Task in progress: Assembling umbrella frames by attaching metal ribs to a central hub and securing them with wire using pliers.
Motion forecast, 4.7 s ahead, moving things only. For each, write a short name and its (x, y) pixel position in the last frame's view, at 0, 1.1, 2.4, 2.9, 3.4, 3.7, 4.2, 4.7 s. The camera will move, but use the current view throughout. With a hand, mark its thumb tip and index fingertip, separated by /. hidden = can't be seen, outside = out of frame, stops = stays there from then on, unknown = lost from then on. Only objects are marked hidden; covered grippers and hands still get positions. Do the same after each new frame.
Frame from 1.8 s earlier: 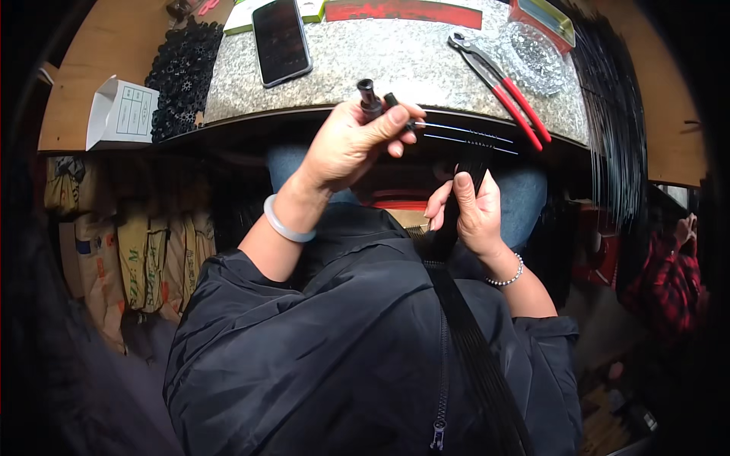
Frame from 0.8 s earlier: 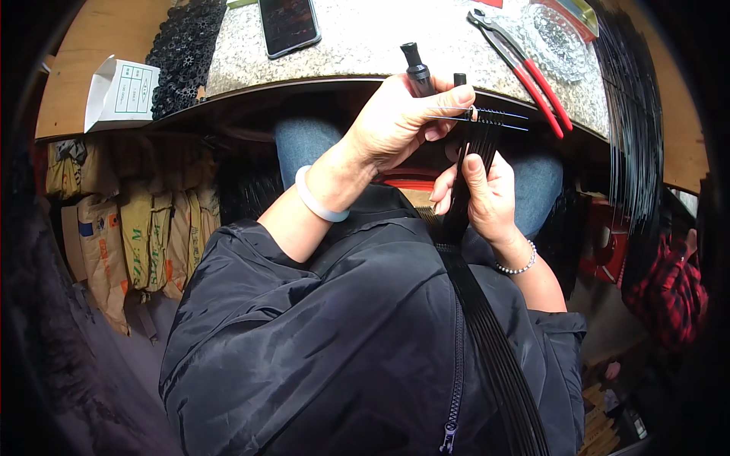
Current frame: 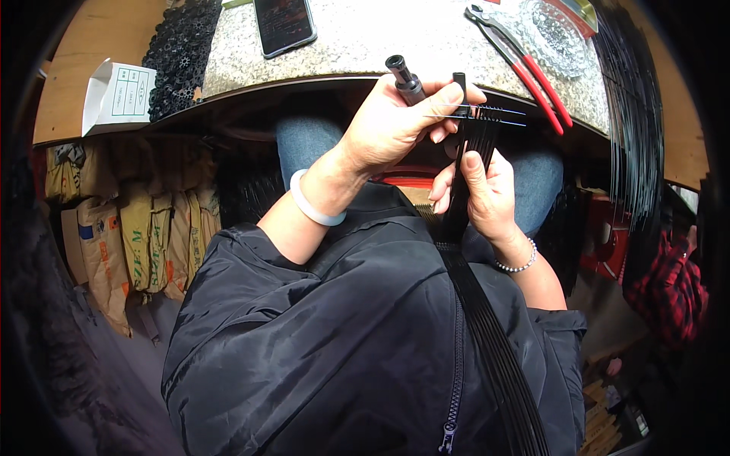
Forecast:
wide black flared runner hub: (406, 81) (403, 105) (412, 89) (471, 43) (477, 60) (484, 58) (478, 60) (489, 73)
slim black tube hub: (460, 93) (475, 95) (474, 101) (474, 100) hidden hidden hidden hidden
left hand: (459, 93)/(475, 95) (466, 127)/(474, 90) (459, 120)/(465, 110) (481, 44)/(506, 65) (483, 69)/(489, 65) (488, 79)/(494, 82) (478, 81)/(494, 90) (485, 128)/(492, 89)
right hand: (471, 150)/(445, 140) (474, 150)/(453, 144) (492, 135)/(443, 186) (490, 133)/(447, 185) (492, 130)/(452, 177) (493, 128)/(451, 174) (495, 132)/(451, 179) (502, 135)/(457, 180)

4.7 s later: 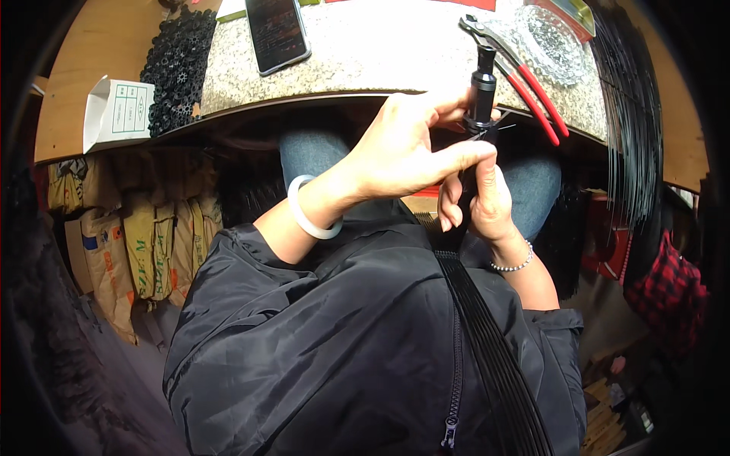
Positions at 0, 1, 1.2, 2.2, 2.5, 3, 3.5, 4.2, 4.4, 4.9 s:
bundle of black umbrella ribs: (456, 278) (485, 222) (488, 125) (438, 128) (435, 123) (433, 126) (430, 125) (429, 127) (431, 124) (399, 90)
wide black flared runner hub: (482, 89) (527, 132) (496, 29) (472, 40) (467, 41) (453, 31) (450, 35) (445, 43) (447, 47) (391, 11)
left hand: (478, 147)/(485, 105) (483, 156)/(499, 135) (442, 47)/(500, 72) (468, 93)/(462, 69) (461, 90)/(456, 62) (455, 77)/(445, 49) (460, 92)/(447, 57) (448, 97)/(450, 68) (441, 102)/(456, 68) (418, 79)/(448, 29)
right hand: (496, 151)/(452, 196) (513, 184)/(456, 207) (500, 108)/(449, 126) (471, 121)/(458, 110) (467, 108)/(454, 105) (458, 117)/(466, 100) (465, 112)/(470, 97) (458, 101)/(445, 86) (462, 96)/(445, 91) (382, 149)/(393, 144)

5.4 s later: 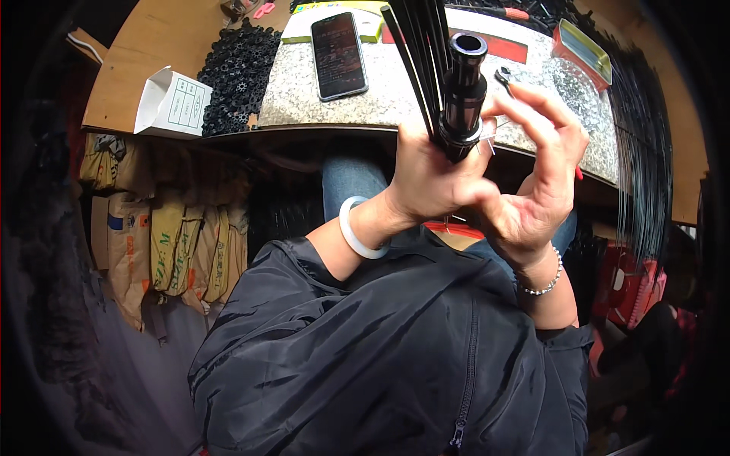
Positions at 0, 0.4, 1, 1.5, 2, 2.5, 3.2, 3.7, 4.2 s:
red-handled pliers: (516, 91) (516, 91) (516, 91) (560, 124) (518, 160) (504, 184) (506, 189) (534, 192) (574, 117)
bundle of black umbrella ribs: (436, 125) (437, 125) (418, 121) (420, 116) (424, 121) (419, 119) (429, 131) (451, 139) (451, 135)
wide black flared runner hub: (463, 97) (461, 93) (429, 78) (428, 55) (431, 59) (436, 76) (449, 89) (484, 104) (478, 94)
left hand: (486, 140)/(491, 116) (496, 136)/(503, 115) (470, 113)/(490, 99) (462, 100)/(473, 104) (470, 111)/(477, 108) (465, 132)/(485, 110) (463, 152)/(491, 133) (479, 154)/(510, 143) (495, 135)/(511, 124)
right hand: (448, 182)/(504, 96) (480, 154)/(495, 147) (519, 153)/(521, 155) (561, 174)/(565, 165) (553, 219)/(570, 205) (529, 245)/(537, 191) (529, 249)/(529, 181) (557, 232)/(580, 246) (507, 184)/(517, 157)

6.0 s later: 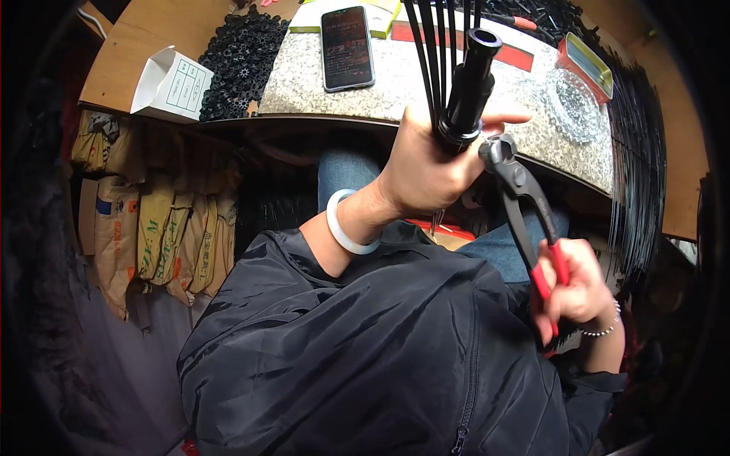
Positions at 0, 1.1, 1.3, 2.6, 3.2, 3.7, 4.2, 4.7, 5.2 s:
red-handled pliers: (525, 217) (513, 189) (514, 187) (602, 88) (490, 270) (474, 282) (564, 95) (546, 166) (535, 157)
bundle of black umbrella ribs: (443, 135) (442, 129) (444, 130) (455, 110) (464, 133) (460, 135) (425, 109) (442, 106) (442, 98)
wide black flared runner hub: (470, 89) (466, 93) (468, 94) (480, 88) (491, 106) (488, 108) (432, 63) (464, 58) (460, 38)
left hand: (493, 134)/(515, 111) (474, 145)/(513, 129) (477, 147)/(517, 128) (507, 123)/(526, 109) (514, 154)/(533, 121) (518, 170)/(533, 121) (489, 115)/(508, 84) (480, 124)/(512, 89) (498, 101)/(519, 76)
right hand: (532, 307)/(546, 286) (529, 254)/(526, 187) (530, 239)/(522, 186) (595, 106)/(593, 106) (513, 160)/(526, 146) (492, 182)/(515, 147) (558, 161)/(531, 114) (570, 225)/(558, 193) (550, 212)/(537, 208)

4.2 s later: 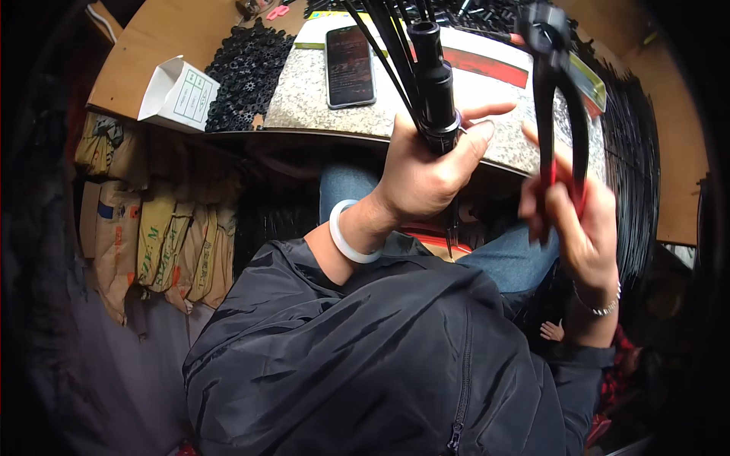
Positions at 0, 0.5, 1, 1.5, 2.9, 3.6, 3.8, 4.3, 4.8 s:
red-handled pliers: (559, 114) (540, 182) (530, 173) (534, 128) (527, 147) stops
bundle of black umbrella ribs: (427, 128) (443, 125) (443, 118) (396, 123) (554, 184) (502, 196) (512, 193) stops
wide black flared runner hub: (435, 84) (464, 80) (462, 61) (343, 44) hidden hidden hidden hidden hidden
round black notched hub: hidden hidden hidden hidden hidden (544, 45) (578, 86) (587, 104) (583, 106)
left hand: (487, 134)/(505, 105) (478, 143)/(509, 109) (495, 122)/(515, 97) (434, 71)/(457, 37) (265, 91)/(253, 93) (528, 31)/(548, 18) (564, 66)/(583, 60) (573, 85)/(588, 73) (567, 101)/(583, 83)
right hand: (551, 177)/(526, 133) (561, 237)/(551, 208) (542, 226)/(531, 222) (546, 176)/(543, 157) (517, 208)/(512, 203) (508, 205)/(496, 204) (509, 202)/(487, 193) (509, 197)/(491, 193) (510, 196)/(487, 189)

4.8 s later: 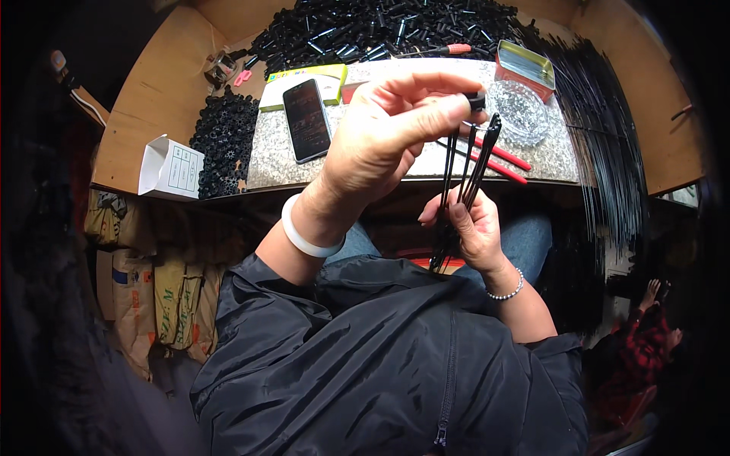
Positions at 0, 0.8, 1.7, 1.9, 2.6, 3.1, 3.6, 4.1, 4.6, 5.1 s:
red-handled pliers: (493, 157) (493, 157) (493, 157) (493, 157) (493, 157) (493, 157) (493, 157) (493, 157) (492, 143) (471, 152)
bundle of black umbrella ribs: (459, 199) (453, 205) (456, 198) (447, 222) (444, 230) (440, 154) (416, 187) (346, 175) (364, 152) (377, 143)
round black notched hub: (474, 103) (475, 138) (474, 118) (471, 129) (470, 152) (447, 134) (415, 166) (333, 158) (362, 135) (377, 124)
left hand: (454, 106)/(472, 79) (460, 161)/(473, 120) (455, 144)/(452, 50) (460, 148)/(475, 102) (474, 174)/(492, 140) (462, 152)/(479, 71) (452, 164)/(463, 170) (381, 134)/(399, 114) (387, 117)/(407, 112) (394, 107)/(413, 103)
right hand: (455, 205)/(438, 204) (479, 185)/(448, 170) (461, 170)/(466, 175) (458, 176)/(464, 174) (476, 180)/(453, 167) (435, 176)/(431, 151) (430, 219)/(415, 188) (461, 174)/(471, 162) (491, 188)/(492, 164) (501, 191)/(508, 167)

